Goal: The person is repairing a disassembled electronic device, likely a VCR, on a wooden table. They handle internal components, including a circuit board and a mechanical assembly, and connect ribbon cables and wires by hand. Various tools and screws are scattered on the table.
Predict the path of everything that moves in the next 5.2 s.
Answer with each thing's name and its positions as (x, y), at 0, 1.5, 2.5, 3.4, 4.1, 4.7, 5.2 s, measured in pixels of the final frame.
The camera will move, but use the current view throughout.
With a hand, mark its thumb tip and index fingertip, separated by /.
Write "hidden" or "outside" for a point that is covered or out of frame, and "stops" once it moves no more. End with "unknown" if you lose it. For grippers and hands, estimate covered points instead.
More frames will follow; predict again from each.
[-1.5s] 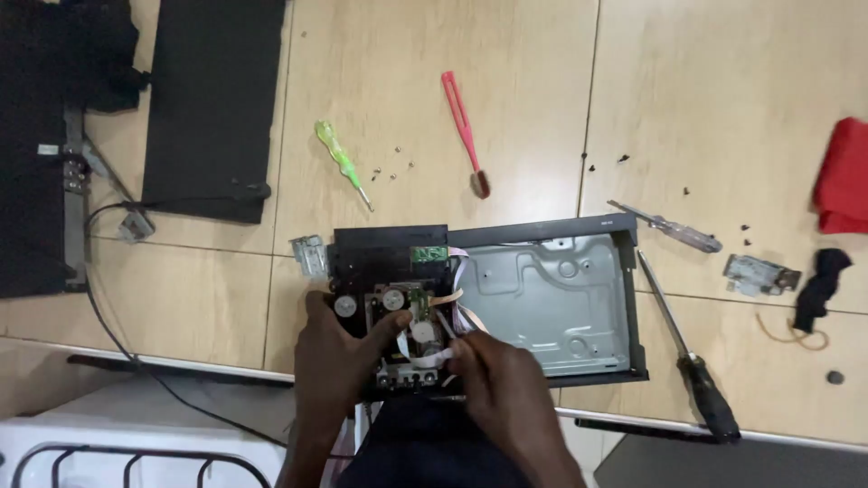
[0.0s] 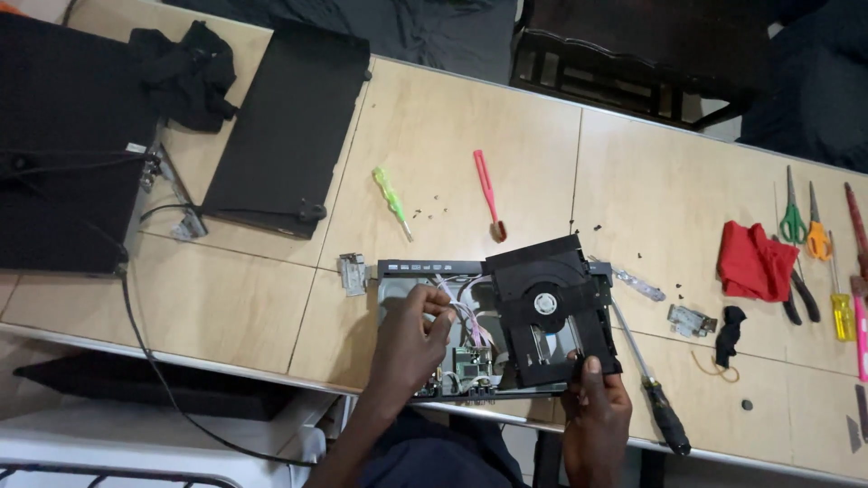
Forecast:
black disc drive mechanism: (552, 312) (447, 337) (445, 329) (443, 324) (433, 329) stops
thin metal tweezers: hidden hidden (445, 389) (486, 366) (489, 375) (488, 370) (498, 332)
left hand: (452, 313)/(448, 305) (400, 315)/(420, 320) (384, 315)/(434, 321) (419, 321)/(421, 318) (404, 330)/(404, 308) (397, 330)/(396, 309) (407, 321)/(404, 316)
right hand: (594, 359)/(581, 350) (466, 422)/(463, 390) (441, 411)/(433, 394) (490, 387)/(484, 357) (485, 388)/(479, 355) (486, 387)/(480, 353) (509, 344)/(501, 330)

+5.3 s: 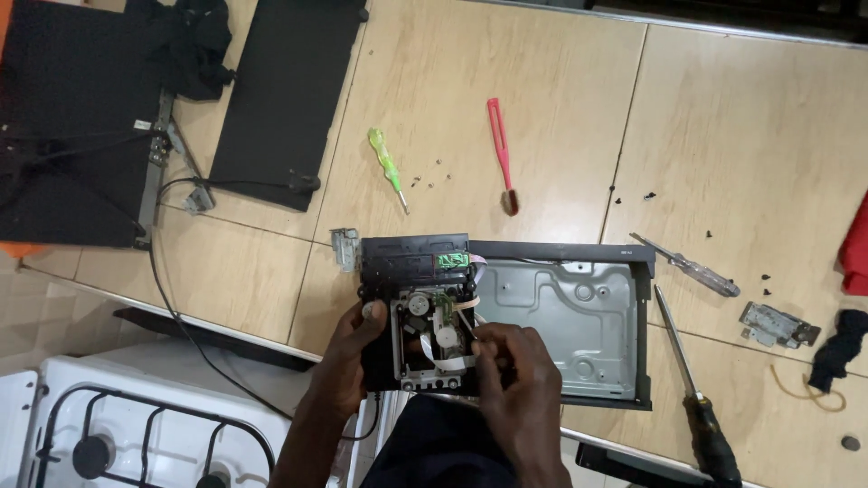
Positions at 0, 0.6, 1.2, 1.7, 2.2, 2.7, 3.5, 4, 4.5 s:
left hand: (381, 306)/(394, 303) (406, 305)/(406, 308) (410, 304)/(412, 306) (411, 305)/(410, 308) (411, 304)/(413, 312) (409, 305)/(416, 311) (412, 303)/(414, 314) (412, 303)/(416, 316) (409, 306)/(407, 315)
right hand: (482, 348)/(474, 336) (470, 341)/(466, 328) stops

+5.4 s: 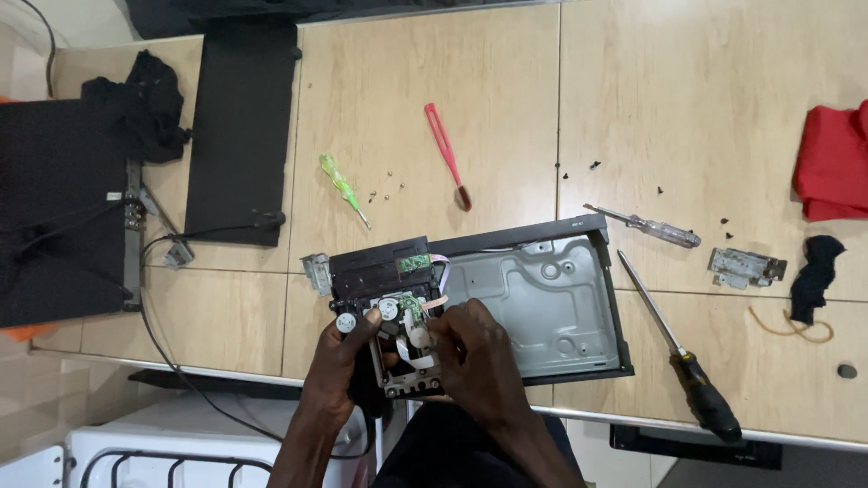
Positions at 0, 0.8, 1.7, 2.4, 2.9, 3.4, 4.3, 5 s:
right hand: (436, 336)/(438, 339) (443, 340)/(443, 341) (438, 334)/(442, 338) (442, 333)/(446, 336) (437, 335)/(441, 335) (438, 343)/(444, 341) (435, 334)/(438, 332) (452, 341)/(453, 343)

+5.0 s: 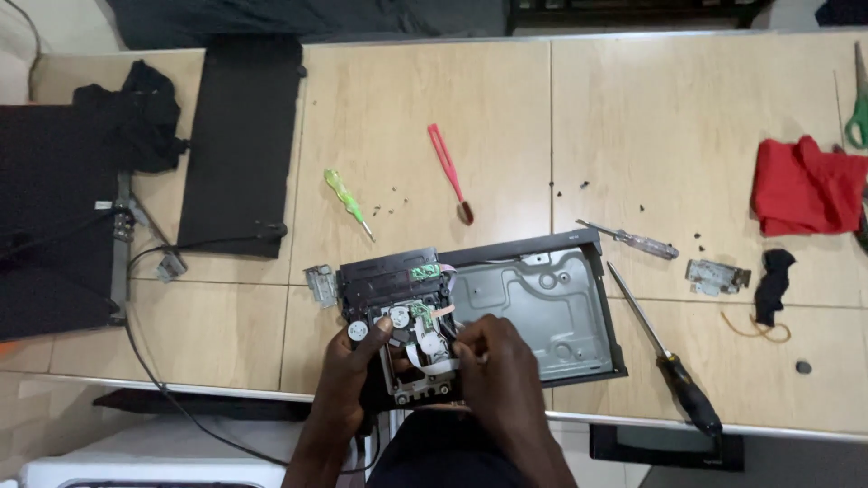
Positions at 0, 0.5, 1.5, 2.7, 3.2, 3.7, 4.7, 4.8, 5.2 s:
black disc drive mechanism: (397, 328) (390, 331) (440, 328) (525, 308) (527, 306) (529, 311) (524, 346) stops
thin metal tweezers: (449, 332) (540, 317) hidden (612, 362) (610, 356) (615, 361) (605, 418) (603, 421) (612, 404)
left hand: (387, 321)/(389, 323) (377, 325)/(377, 311) (421, 344)/(430, 286) (448, 326)/(465, 317) (448, 355)/(460, 341) (437, 356)/(454, 361) (468, 370)/(463, 359) (465, 372)/(462, 357) (469, 366)/(462, 366)
right hand: (463, 349)/(464, 350) (548, 332)/(547, 312) (447, 407)/(465, 382) (587, 356)/(592, 334) (584, 353)/(591, 331) (587, 362)/(589, 341) (579, 416)/(573, 395) (572, 422)/(568, 400) (584, 406)/(581, 390)

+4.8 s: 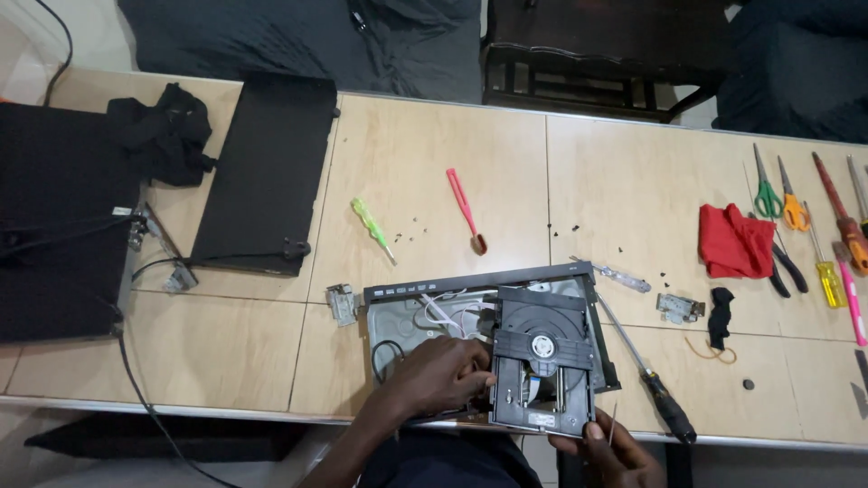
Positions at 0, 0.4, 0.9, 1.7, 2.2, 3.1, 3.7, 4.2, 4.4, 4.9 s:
black disc drive mechanism: (541, 359) (542, 356) (544, 352) (546, 341) (546, 336) stops
thin metal tweezers: (613, 423) (617, 410) (618, 404) (614, 372) (612, 365) (599, 363) (594, 367) (593, 365) (592, 361) (595, 354)
left hand: (494, 380)/(485, 370) (497, 375)/(487, 378) (504, 376)/(493, 382) (509, 365)/(500, 372) (513, 359)/(504, 368) (517, 398)/(497, 352) (515, 396)/(501, 354) (510, 380)/(496, 349) (512, 383)/(497, 345) (512, 395)/(495, 343)
right hand: (589, 424)/(578, 409) (595, 411)/(587, 402) (599, 400)/(596, 391) (611, 384)/(602, 367) (609, 372)/(599, 360) (603, 373)/(593, 350) (591, 380)/(587, 350) (590, 372)/(586, 353) (592, 372)/(591, 354) (600, 369)/(596, 350)

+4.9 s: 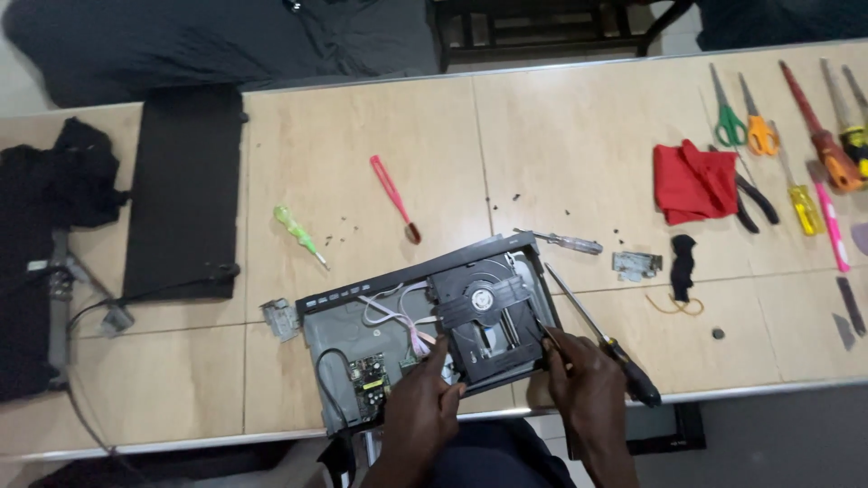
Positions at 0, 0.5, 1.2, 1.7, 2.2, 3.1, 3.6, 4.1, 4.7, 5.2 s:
thin metal tweezers: (545, 332) (544, 329) (543, 329) (543, 327) (552, 324) (540, 332) (542, 340) (573, 343) (567, 357) (576, 355)
left hand: (463, 387)/(443, 335) (434, 380)/(434, 340) (436, 374)/(440, 347) (446, 376)/(444, 352) (422, 363)/(433, 363) (443, 382)/(446, 373) (440, 394)/(444, 357) (468, 379)/(461, 361) (511, 371)/(492, 365) (508, 359)/(497, 367)
right hand: (551, 348)/(546, 327) (549, 344)/(549, 326) (550, 347)/(549, 338) (550, 345)/(550, 349) (556, 342)/(556, 347) (545, 351)/(550, 353) (538, 354)/(544, 342) (579, 351)/(577, 337) (564, 369)/(569, 347) (567, 370)/(568, 354)

